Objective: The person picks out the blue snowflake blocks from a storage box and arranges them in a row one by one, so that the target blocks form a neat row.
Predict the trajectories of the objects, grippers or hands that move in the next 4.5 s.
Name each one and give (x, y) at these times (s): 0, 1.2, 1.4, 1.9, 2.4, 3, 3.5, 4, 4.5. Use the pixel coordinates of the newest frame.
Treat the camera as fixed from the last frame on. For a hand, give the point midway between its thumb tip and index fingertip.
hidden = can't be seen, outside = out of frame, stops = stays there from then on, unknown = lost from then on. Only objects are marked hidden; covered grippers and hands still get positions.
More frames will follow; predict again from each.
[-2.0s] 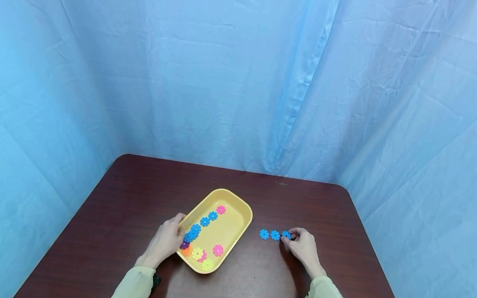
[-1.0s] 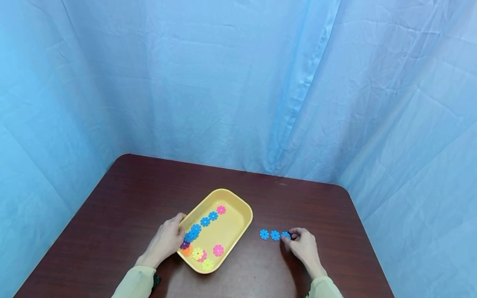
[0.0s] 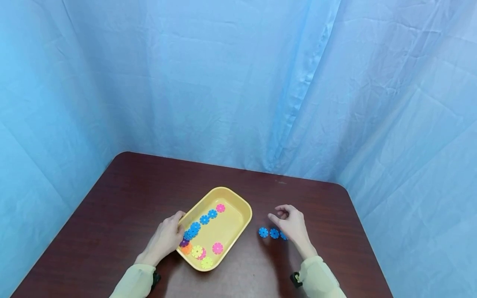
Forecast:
right hand: (276, 211) (232, 201) (229, 201) (221, 205) (218, 212) stops

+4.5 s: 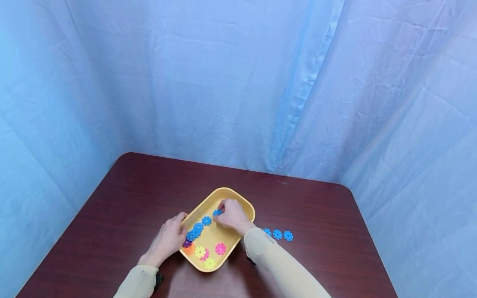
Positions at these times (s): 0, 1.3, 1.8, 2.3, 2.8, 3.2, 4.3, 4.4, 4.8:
blue snowflake block: (218, 214) (241, 203) (257, 203) (274, 209) (289, 219) (296, 227) (299, 236) stops
right hand: (220, 214) (244, 203) (260, 203) (277, 210) (292, 219) (299, 226) (302, 235) stops

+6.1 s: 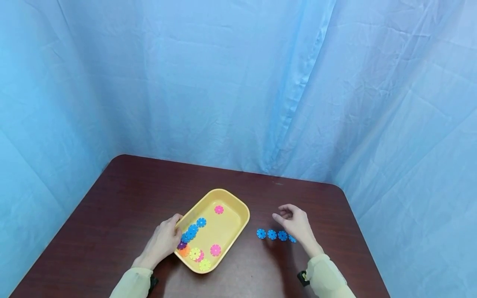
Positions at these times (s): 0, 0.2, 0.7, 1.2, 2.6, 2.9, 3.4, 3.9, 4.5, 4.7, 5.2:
blue snowflake block: (201, 223) (201, 223) (201, 223) (201, 223) (201, 223) (201, 222) (201, 222) (202, 222) (205, 216) (208, 214) (225, 207)
right hand: (279, 211) (270, 204) (243, 194) (222, 200) (207, 219) (205, 221) (205, 222) (206, 223) (209, 216) (211, 214) (229, 208)

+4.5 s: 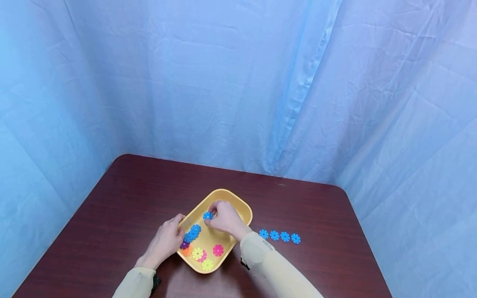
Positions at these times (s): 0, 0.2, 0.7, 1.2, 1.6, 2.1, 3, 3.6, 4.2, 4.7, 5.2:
blue snowflake block: (208, 216) (211, 214) (229, 207) (247, 203) (265, 203) (285, 207) (305, 228) (307, 235) (307, 238) stops
right hand: (212, 217) (214, 214) (232, 208) (251, 203) (267, 204) (288, 208) (308, 226) (310, 234) (310, 237) (310, 235) (301, 220)

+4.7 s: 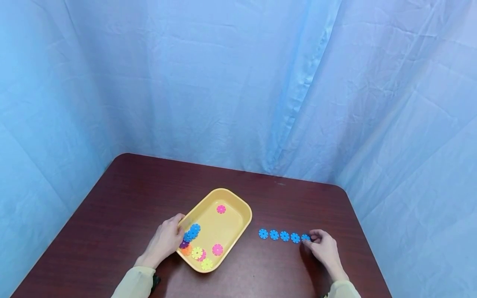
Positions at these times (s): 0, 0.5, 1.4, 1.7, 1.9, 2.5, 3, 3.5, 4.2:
right hand: (310, 235) (300, 219) (256, 201) (245, 199) (238, 199) (223, 204) (211, 211) (203, 221) (198, 232)

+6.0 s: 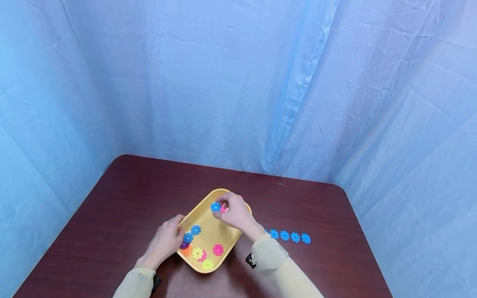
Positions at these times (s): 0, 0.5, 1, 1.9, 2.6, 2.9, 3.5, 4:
blue snowflake block: (216, 207) (247, 197) (274, 196) (312, 212) (323, 222) (323, 226) (320, 235) (318, 237)
right hand: (219, 208) (250, 197) (276, 197) (314, 211) (324, 222) (325, 226) (322, 234) (320, 235)

